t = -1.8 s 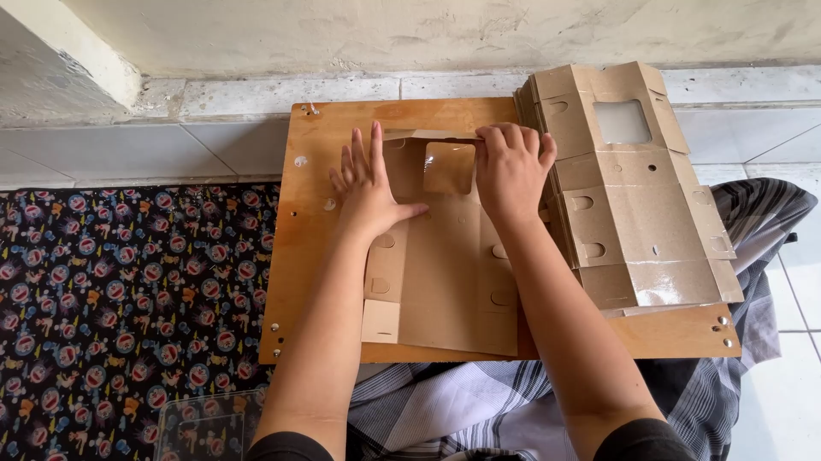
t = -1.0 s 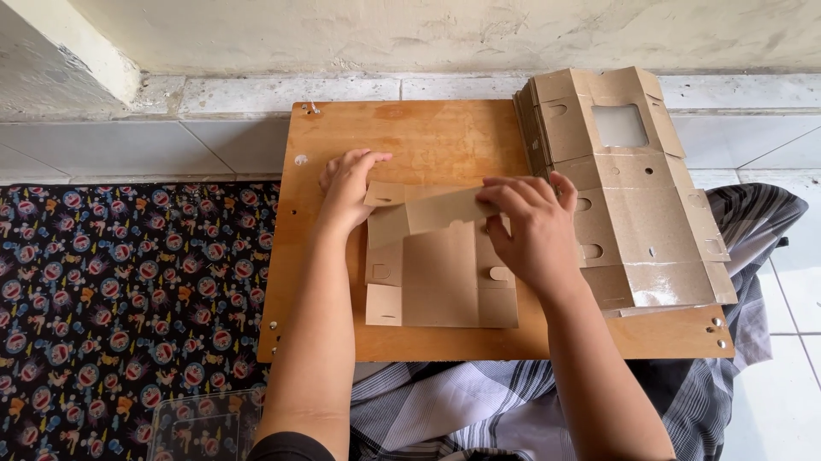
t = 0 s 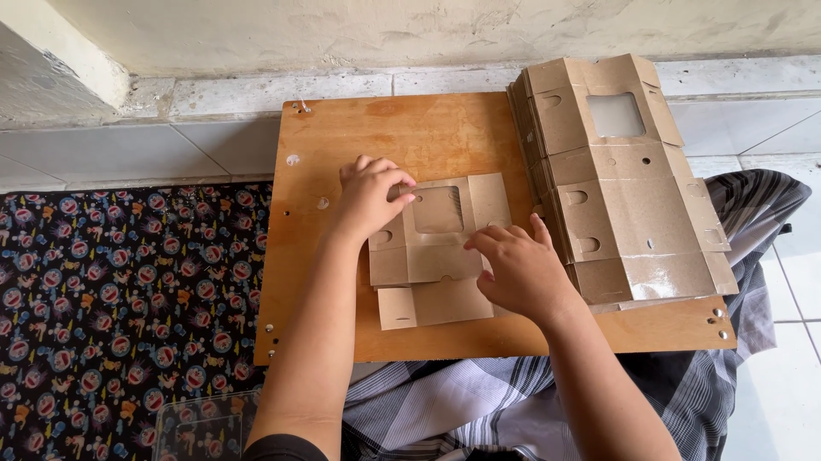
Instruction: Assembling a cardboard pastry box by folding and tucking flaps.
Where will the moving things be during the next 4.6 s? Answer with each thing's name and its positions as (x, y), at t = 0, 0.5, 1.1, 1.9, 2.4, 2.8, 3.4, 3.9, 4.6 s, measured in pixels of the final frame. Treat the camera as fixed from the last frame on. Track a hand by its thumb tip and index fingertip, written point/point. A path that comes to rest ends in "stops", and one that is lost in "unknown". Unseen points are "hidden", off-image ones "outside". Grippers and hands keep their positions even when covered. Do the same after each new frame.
right hand: (490, 279)/(477, 254) (447, 215)/(434, 190) (441, 216)/(440, 184) (454, 226)/(462, 183) (454, 227)/(469, 189) (454, 223)/(467, 182) (453, 220)/(447, 182) (453, 218)/(444, 182) (486, 289)/(447, 228)

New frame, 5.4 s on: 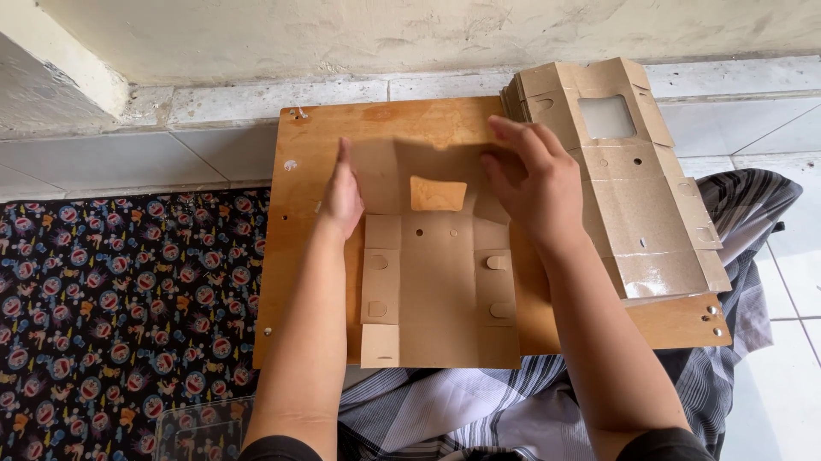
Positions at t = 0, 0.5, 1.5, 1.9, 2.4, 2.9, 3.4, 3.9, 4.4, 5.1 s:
brown cardboard pastry box with window: (439, 243) (435, 242) (441, 222) (440, 222) (438, 213) (437, 219) (430, 227) (435, 222) (434, 220) (431, 215)
left hand: (342, 128)/(354, 132) (395, 178)/(366, 127) (387, 177)/(377, 161) (393, 213)/(370, 211) (405, 325)/(379, 301) (419, 336)/(402, 313) (418, 335)/(406, 291) (419, 311)/(412, 276) (443, 311)/(421, 283) (457, 307)/(474, 300)
right hand: (482, 158)/(489, 125) (443, 230)/(444, 181) (471, 251)/(478, 205) (510, 339)/(491, 275) (522, 329)/(502, 289) (510, 328)/(490, 304) (490, 298)/(498, 296) (480, 286)/(478, 270) (475, 288)/(477, 281) (490, 284)/(478, 274)

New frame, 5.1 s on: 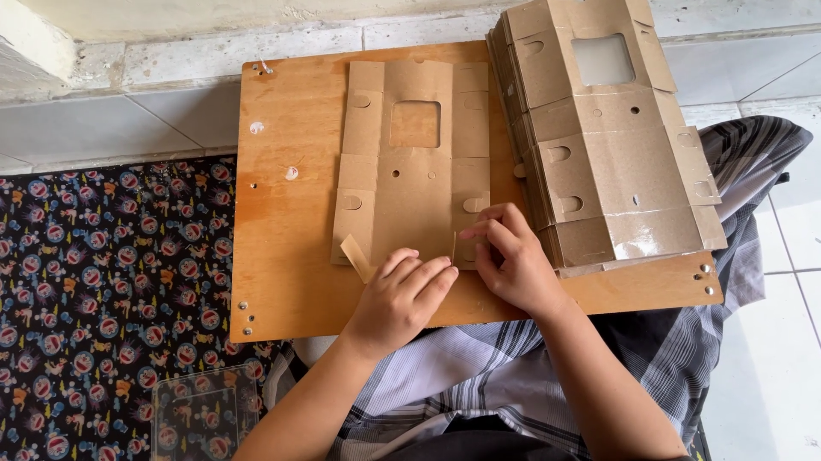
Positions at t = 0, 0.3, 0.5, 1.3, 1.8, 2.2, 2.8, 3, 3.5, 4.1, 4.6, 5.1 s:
left hand: (443, 274)/(461, 267) (446, 265)/(454, 257) (447, 262)/(450, 255) (447, 257)/(446, 262) (448, 261)/(451, 260) (457, 263)/(459, 260) (455, 263)/(457, 260) (454, 264)/(456, 261) (456, 266)/(461, 263) (435, 269)/(445, 259) (414, 275)/(408, 265) (403, 272)/(401, 247)
right hand: (479, 248)/(466, 237) (479, 244)/(476, 219) (474, 241)/(487, 209) (467, 245)/(491, 191) (461, 242)/(490, 192) (462, 241)/(492, 192) (469, 243)/(487, 198) (464, 247)/(477, 215) (466, 237)/(475, 232) (474, 245)/(483, 180) (474, 242)/(459, 167) (460, 224)/(477, 162)

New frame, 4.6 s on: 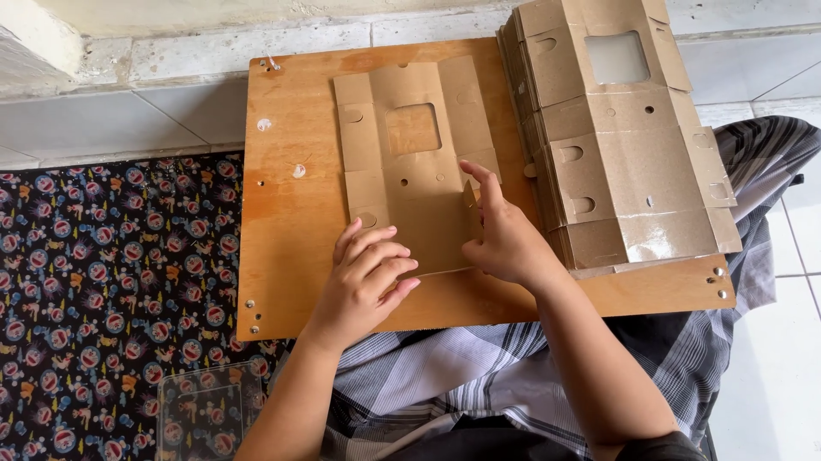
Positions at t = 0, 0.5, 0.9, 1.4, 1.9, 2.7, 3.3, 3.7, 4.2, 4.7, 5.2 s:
left hand: (420, 276)/(415, 266) (409, 273)/(407, 248) (408, 264)/(405, 228) (375, 254)/(381, 231) (398, 251)/(384, 228) (399, 263)/(388, 239) (416, 261)/(404, 244) (420, 256)/(409, 239) (417, 256)/(410, 244) (424, 269)/(417, 246) (403, 264)/(384, 259)
right hand: (481, 244)/(466, 168) (467, 225)/(485, 163) (396, 267)/(416, 262) (418, 247)/(421, 247) (419, 255)/(423, 236) (430, 252)/(416, 226) (421, 266)/(413, 237) (424, 270)/(409, 230) (423, 263)/(394, 218) (429, 271)/(401, 210) (506, 203)/(500, 147)

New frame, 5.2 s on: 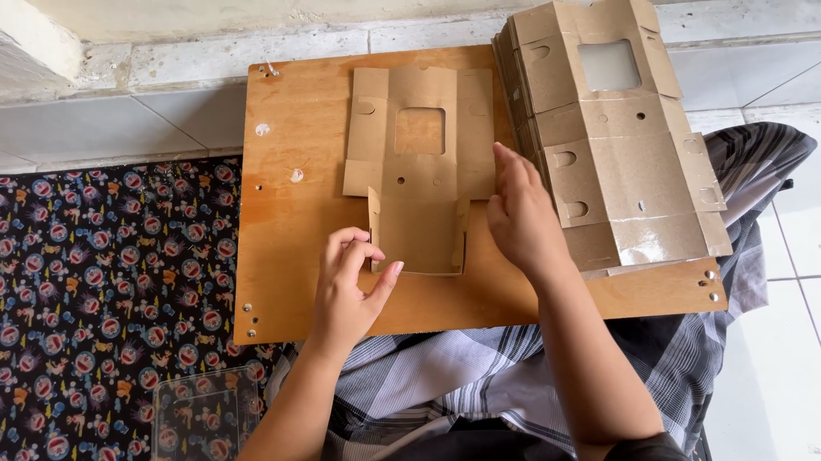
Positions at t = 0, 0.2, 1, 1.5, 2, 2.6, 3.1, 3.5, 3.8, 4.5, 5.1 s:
left hand: (401, 265)/(382, 260) (412, 269)/(387, 249) (412, 215)/(405, 192) (408, 216)/(411, 200) (398, 207)/(403, 202) (447, 222)/(432, 211) (449, 216)/(441, 216) (445, 224)/(439, 225) (441, 222)/(432, 221) stops
right hand: (501, 206)/(496, 151) (491, 203)/(491, 153) (472, 167)/(462, 137) (455, 181)/(447, 149) (455, 181)/(444, 162) (459, 199)/(451, 184) (463, 199)/(460, 179) (474, 205)/(487, 168) (477, 204)/(501, 153) (475, 205)/(495, 154) (461, 205)/(502, 144)

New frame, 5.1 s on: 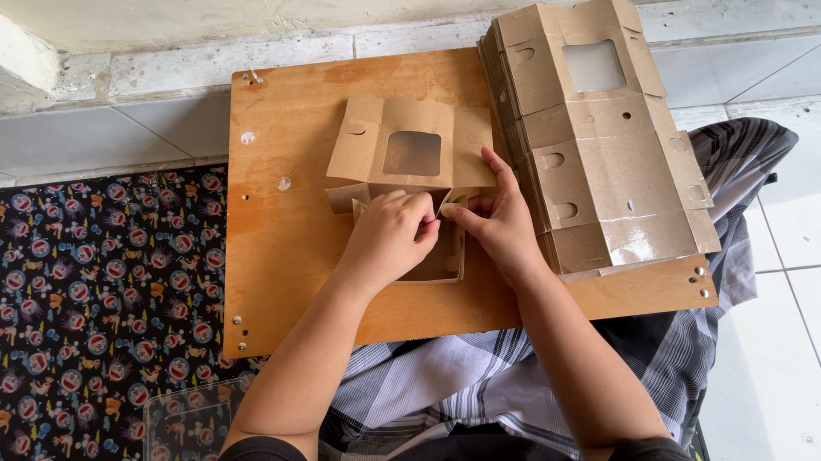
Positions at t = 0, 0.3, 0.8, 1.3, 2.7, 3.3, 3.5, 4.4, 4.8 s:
left hand: (427, 224)/(420, 228) (429, 224)/(423, 229) (435, 223)/(427, 228) (438, 229)/(431, 232) (439, 231)/(444, 215) (430, 219)/(440, 217) (431, 218)/(441, 218) (437, 226)/(447, 219) (438, 227)/(448, 217)
right hand: (448, 210)/(487, 147) (450, 210)/(488, 147) (451, 209)/(490, 148) (453, 210)/(490, 148) (464, 199)/(495, 149) (463, 199)/(491, 154) (464, 199)/(493, 152) (463, 197)/(490, 152) (455, 198)/(487, 152)

